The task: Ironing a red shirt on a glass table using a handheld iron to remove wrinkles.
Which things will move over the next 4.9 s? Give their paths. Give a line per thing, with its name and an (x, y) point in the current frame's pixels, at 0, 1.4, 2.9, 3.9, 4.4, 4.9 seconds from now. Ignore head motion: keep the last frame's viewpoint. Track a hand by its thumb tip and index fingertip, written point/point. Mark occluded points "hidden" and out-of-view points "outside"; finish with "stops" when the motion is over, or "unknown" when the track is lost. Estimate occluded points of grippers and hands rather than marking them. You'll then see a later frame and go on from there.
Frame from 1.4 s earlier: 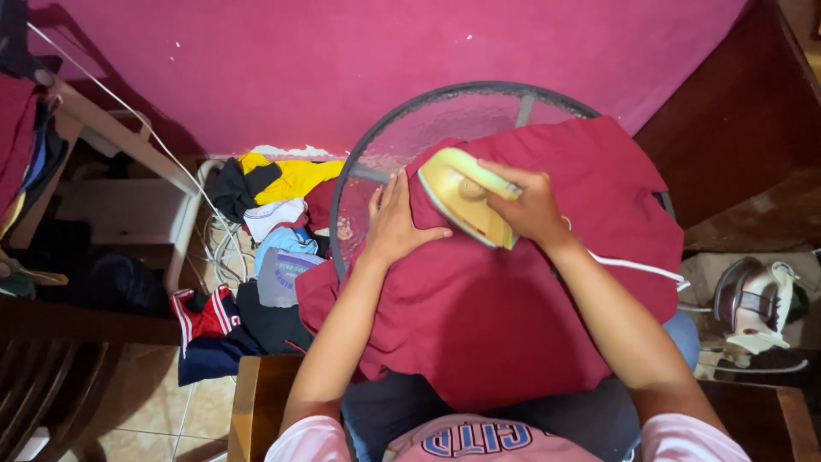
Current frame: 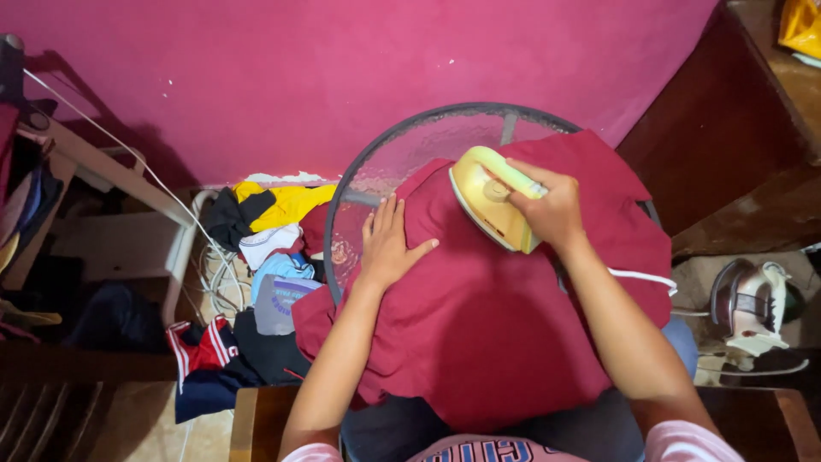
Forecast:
yellow clothes iron: (495, 198) (453, 202) (458, 214) (468, 227) (480, 230) (532, 208)
left hand: (439, 244)/(402, 203) (434, 247)/(408, 208) (468, 297)/(453, 284) outside unknown
right hand: (511, 194)/(511, 164) (472, 201)/(464, 173) (471, 214)/(467, 184) (484, 221)/(474, 190) (500, 229)/(484, 198) (547, 209)/(541, 177)

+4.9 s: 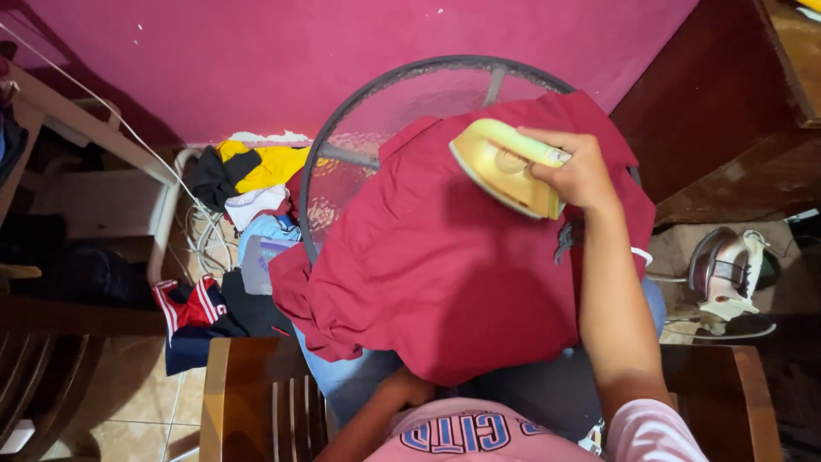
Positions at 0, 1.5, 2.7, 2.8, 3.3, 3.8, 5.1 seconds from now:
yellow clothes iron: (508, 168) (464, 194) (510, 154) (491, 159) (496, 162) (497, 165) (511, 155)
right hand: (523, 169)/(518, 135) (486, 195)/(476, 161) (530, 161)/(530, 124) (515, 165)/(513, 130) (517, 166)/(514, 130) (520, 170)/(517, 133) (530, 163)/(530, 126)

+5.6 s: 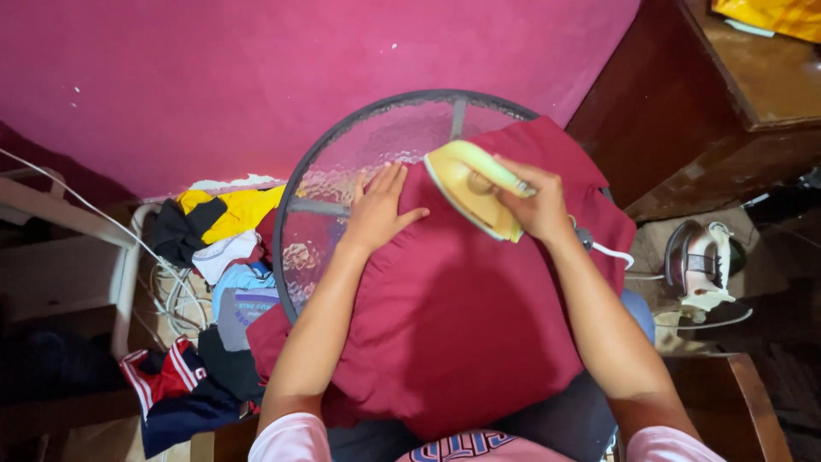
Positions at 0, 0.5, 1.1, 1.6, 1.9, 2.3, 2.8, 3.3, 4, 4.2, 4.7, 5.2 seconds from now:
yellow clothes iron: (477, 187) (467, 193) (498, 175) (498, 210) (504, 195) (505, 216) (501, 190) (499, 176) (519, 165) (526, 155) (518, 190) (507, 186)
left hand: (430, 212)/(406, 168) (428, 211)/(411, 176) (432, 218)/(420, 183) (434, 239)/(417, 181) (433, 241)/(417, 181) (432, 246)/(416, 181) (427, 246)/(415, 182) (451, 227)/(426, 178) (446, 231)/(420, 181) (446, 230)/(420, 180) (447, 232)/(419, 182) (446, 237)/(415, 181)
right hand: (490, 190)/(491, 159) (480, 194)/(482, 164) (517, 181)/(518, 144) (521, 206)/(513, 169) (526, 200)/(521, 165) (525, 210)/(515, 173) (525, 195)/(522, 159) (516, 181)/(520, 149) (538, 167)/(549, 137) (536, 163)/(548, 130) (542, 190)/(539, 157) (527, 192)/(523, 158)

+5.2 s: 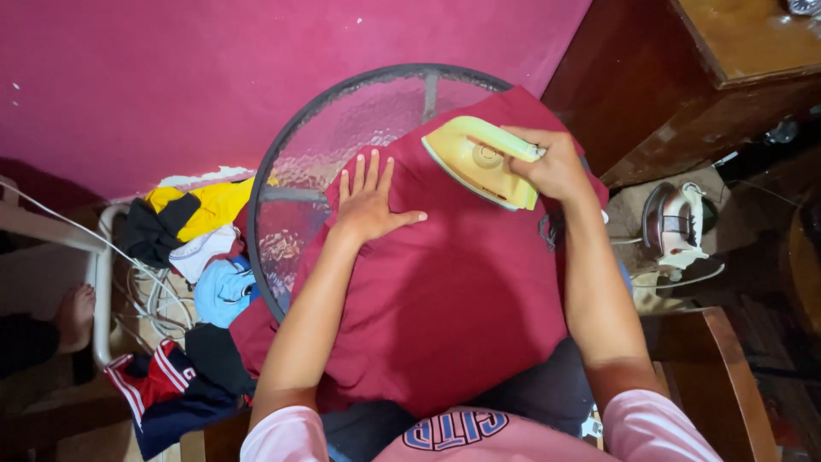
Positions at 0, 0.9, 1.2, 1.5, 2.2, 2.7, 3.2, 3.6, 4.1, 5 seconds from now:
yellow clothes iron: (484, 160) (487, 158) (482, 176) (482, 156) (473, 156) (464, 136) (458, 104) (498, 110) (488, 109) (463, 136)
red shirt: (434, 257) (434, 257) (434, 257) (434, 257) (434, 257) (437, 259) (431, 239) (430, 239) (417, 245) (417, 245)
left hand: (425, 216)/(390, 161) (425, 221)/(397, 165) (426, 221)/(398, 167) (428, 221)/(405, 162) (435, 212)/(407, 160) (432, 198)/(403, 144) (415, 156)/(395, 107) (420, 146)/(395, 108) (436, 140)/(401, 109) (429, 166)/(395, 111)
right hand: (504, 165)/(498, 131) (509, 164)/(505, 128) (504, 175)/(498, 139) (504, 159)/(504, 125) (495, 156)/(494, 121) (485, 133)/(488, 100) (473, 105)/(476, 72) (512, 108)/(515, 78) (504, 108)/(507, 76) (483, 135)/(477, 104)

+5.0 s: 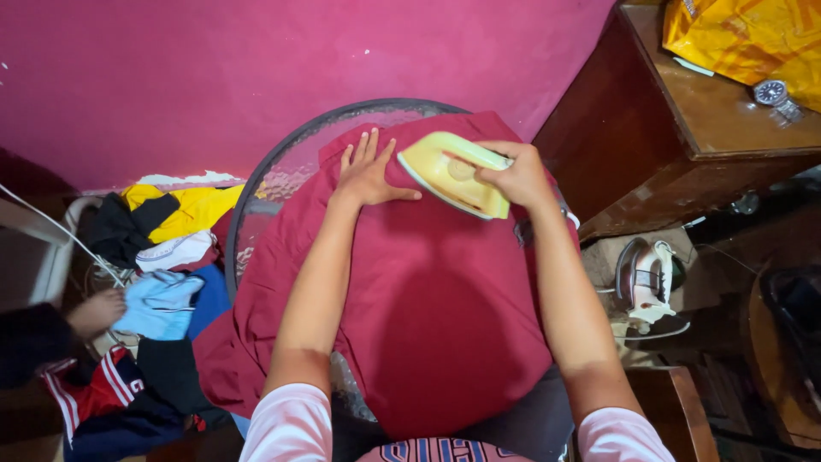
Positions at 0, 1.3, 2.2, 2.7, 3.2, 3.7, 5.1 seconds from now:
left hand: (421, 198)/(393, 141) (388, 165)/(390, 145) (398, 161)/(390, 140) (385, 155)/(387, 139) (382, 155)/(386, 140) (384, 155)/(386, 140) (389, 158)/(388, 141)
right hand: (476, 175)/(473, 145) (488, 166)/(491, 137) (479, 173)/(479, 124) (469, 170)/(469, 138) (476, 180)/(469, 147) (485, 178)/(480, 145) (471, 175)/(470, 142)

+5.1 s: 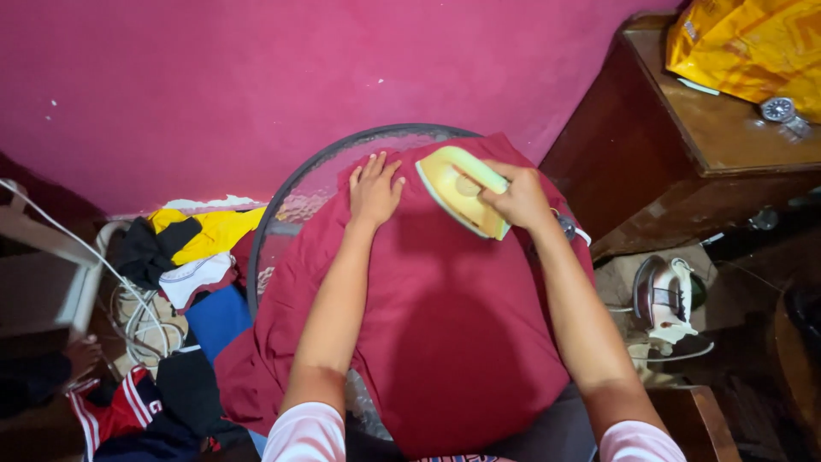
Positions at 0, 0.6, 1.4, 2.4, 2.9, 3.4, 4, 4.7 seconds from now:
yellow clothes iron: (464, 190) (454, 180) (465, 181) (480, 184) (462, 177) (495, 166) (518, 155) (495, 235)
red shirt: (417, 293) (417, 293) (417, 293) (417, 293) (417, 293) (417, 293) (415, 271) (420, 286)
left hand: (401, 179)/(400, 163) (396, 178)/(394, 157) (397, 177)/(398, 161) (416, 184)/(399, 161) (401, 178)/(395, 156) (405, 175)/(398, 154) (397, 151)/(393, 140) (457, 348)/(427, 285)
right hand: (480, 194)/(479, 163) (467, 182)/(470, 147) (481, 183)/(482, 152) (491, 184)/(493, 152) (474, 178)/(479, 148) (507, 162)/(516, 134) (530, 151)/(544, 124) (515, 231)/(523, 202)

